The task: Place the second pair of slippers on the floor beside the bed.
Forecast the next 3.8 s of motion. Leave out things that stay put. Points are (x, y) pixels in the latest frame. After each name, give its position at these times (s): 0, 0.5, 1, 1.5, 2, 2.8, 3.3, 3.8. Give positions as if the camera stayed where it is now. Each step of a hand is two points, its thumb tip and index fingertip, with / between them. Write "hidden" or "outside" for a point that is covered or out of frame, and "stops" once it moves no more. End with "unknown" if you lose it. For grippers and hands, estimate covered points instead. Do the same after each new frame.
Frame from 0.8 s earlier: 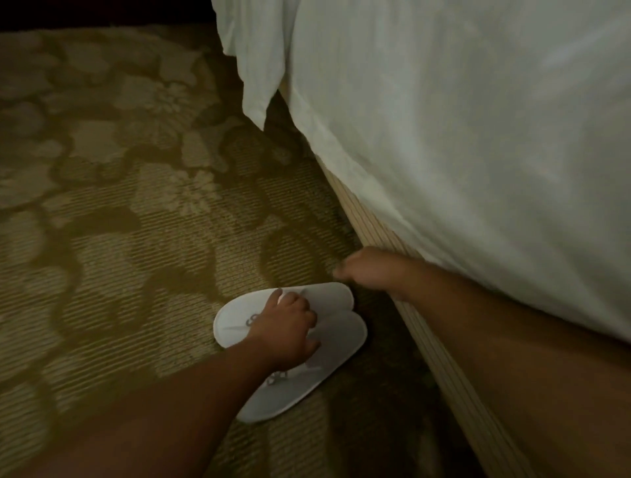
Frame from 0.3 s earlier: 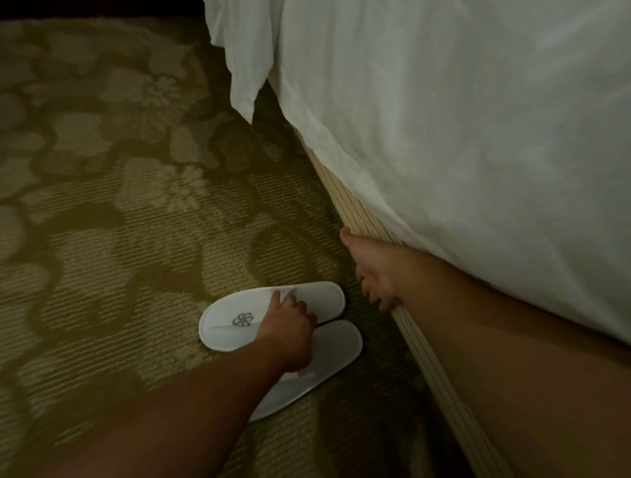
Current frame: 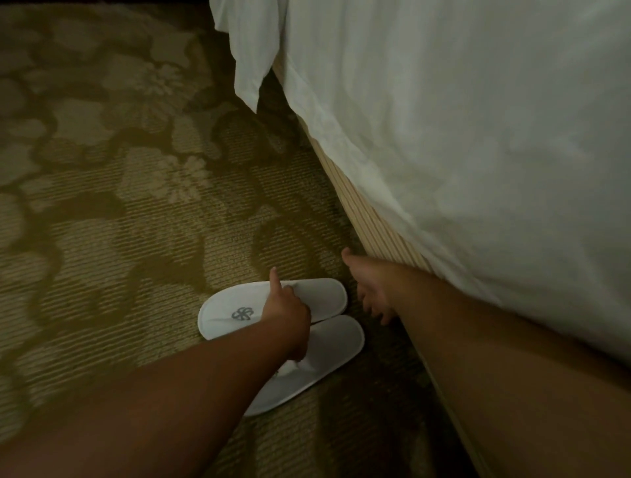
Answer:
left hand: (299, 352)/(295, 312) (296, 321)/(296, 309) (304, 316)/(303, 307) (304, 319)/(305, 308) (305, 317)/(306, 311) (304, 322)/(305, 310) (321, 316)/(319, 286) (249, 297)/(244, 251)
right hand: (339, 250)/(361, 287) (340, 260)/(357, 286) (344, 261)/(360, 282) (338, 229)/(344, 255) (335, 235)/(347, 258) (345, 263)/(361, 282) (321, 294)/(335, 263) (298, 302)/(309, 251)

